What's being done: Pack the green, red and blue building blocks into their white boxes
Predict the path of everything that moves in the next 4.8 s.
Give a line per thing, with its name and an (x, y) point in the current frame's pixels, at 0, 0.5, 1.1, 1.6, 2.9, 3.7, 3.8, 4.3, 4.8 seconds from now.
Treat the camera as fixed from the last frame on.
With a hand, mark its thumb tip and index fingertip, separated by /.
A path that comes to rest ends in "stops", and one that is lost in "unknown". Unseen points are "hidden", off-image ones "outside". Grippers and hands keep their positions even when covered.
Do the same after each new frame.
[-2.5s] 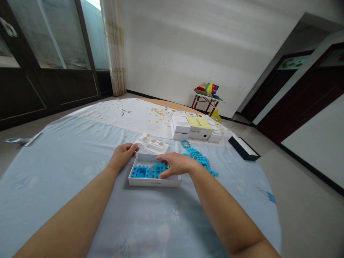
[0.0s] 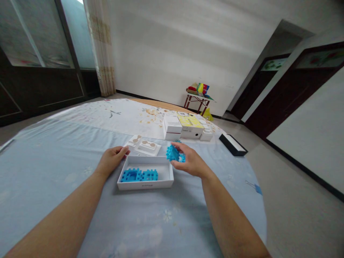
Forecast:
blue solid square tile: (173, 153) (131, 172) stops
blue arch cutout tile: (178, 144) (178, 144) (178, 144) (178, 144) (178, 144) (177, 144) (177, 144) (157, 163) (150, 170)
right hand: (173, 163)/(171, 144) (131, 182)/(125, 161) (129, 185)/(127, 161) (139, 170)/(134, 162) (176, 164)/(175, 151) (174, 146)/(179, 141) (175, 147)/(179, 140) (160, 172)/(148, 155) (153, 182)/(143, 164)

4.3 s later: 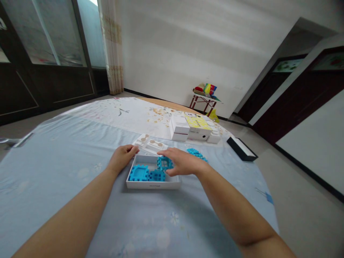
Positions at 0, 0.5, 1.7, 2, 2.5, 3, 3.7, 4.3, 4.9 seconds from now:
blue arch cutout tile: (165, 163) (158, 170) (156, 173) (156, 173) (156, 173) (156, 173) (156, 173) hidden hidden
blue window tile: (192, 152) (192, 152) (192, 152) (193, 152) (193, 150) (195, 155) (173, 159) (158, 172) (157, 172)
right hand: (169, 173)/(157, 155) (162, 182)/(151, 163) (191, 148)/(193, 142) (192, 150)/(194, 145) (189, 150)/(192, 146) (193, 157)/(194, 150) (176, 170)/(167, 150) (167, 171)/(162, 156) (171, 177)/(159, 169)

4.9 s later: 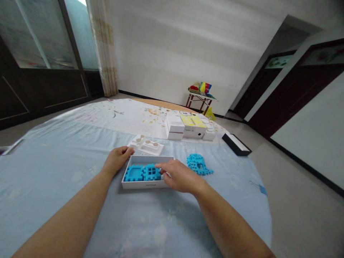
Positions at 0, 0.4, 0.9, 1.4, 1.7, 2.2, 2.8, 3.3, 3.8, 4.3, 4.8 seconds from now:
right hand: (166, 175)/(154, 168) (170, 173)/(159, 165) (198, 176)/(198, 155) (197, 164)/(199, 154) (192, 157)/(196, 153) (202, 163)/(200, 153) (202, 167)/(199, 156) (201, 163)/(201, 152) (207, 171)/(201, 157) (206, 172)/(200, 157) (207, 183)/(199, 165)

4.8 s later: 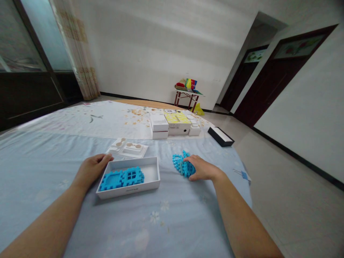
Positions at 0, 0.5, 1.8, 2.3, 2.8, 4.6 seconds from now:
stack of blue tiles: (184, 165) (181, 165) (145, 167) (145, 168) (144, 169) (150, 167)
left hand: (112, 156)/(113, 162) (113, 156)/(113, 162) (112, 156)/(114, 162) (116, 155)/(117, 161) (118, 157)/(120, 163) (119, 160)/(121, 162)
right hand: (192, 179)/(184, 163) (188, 176)/(177, 160) (149, 177)/(141, 159) (150, 175)/(146, 163) (149, 178)/(144, 164) (183, 168)/(179, 156)

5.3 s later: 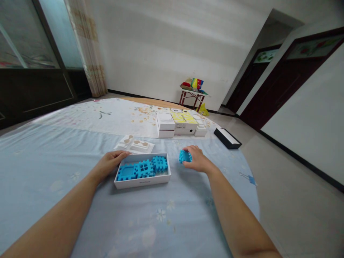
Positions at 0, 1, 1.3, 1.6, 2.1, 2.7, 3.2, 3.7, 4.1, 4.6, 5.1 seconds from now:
blue flat square tile: (185, 156) (162, 162) (162, 162) (161, 161) (160, 161) (160, 162) stops
bunch of small blue blocks: (197, 163) (197, 163) (197, 163) (197, 163) (197, 163) (197, 163) (197, 163) (197, 163) (197, 164) (198, 164) (198, 153)
right hand: (185, 164)/(183, 152) (161, 170)/(157, 158) (161, 170)/(157, 158) (161, 168)/(157, 156) (160, 169)/(156, 156) (160, 172)/(152, 154) (159, 171)/(143, 159) (155, 174)/(138, 159) (178, 159)/(171, 146) (199, 172)/(196, 163) (196, 157)/(196, 152)

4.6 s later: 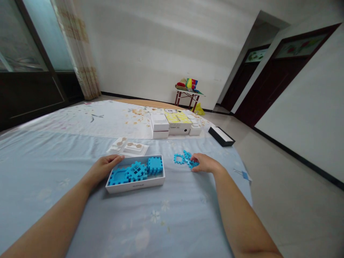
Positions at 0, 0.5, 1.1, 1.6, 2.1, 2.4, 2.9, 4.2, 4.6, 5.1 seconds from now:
bunch of small blue blocks: (192, 163) (192, 152) (188, 155) (191, 152) (191, 152) (172, 145) (125, 166) stops
left hand: (126, 159)/(127, 162) (125, 160)/(126, 162) (125, 159)/(125, 164) (125, 159)/(125, 165) (125, 159)/(125, 165) (122, 156)/(128, 163) (118, 153)/(128, 161) (123, 162)/(130, 161) (122, 161)/(129, 161) (128, 159)/(131, 155)
right hand: (194, 171)/(191, 162) (190, 156)/(191, 151) (187, 159)/(187, 155) (192, 155)/(193, 158) (191, 155)/(193, 156) (175, 149)/(174, 145) (129, 163)/(126, 154) (143, 158)/(134, 160) (138, 156)/(132, 157) (177, 156)/(174, 150)

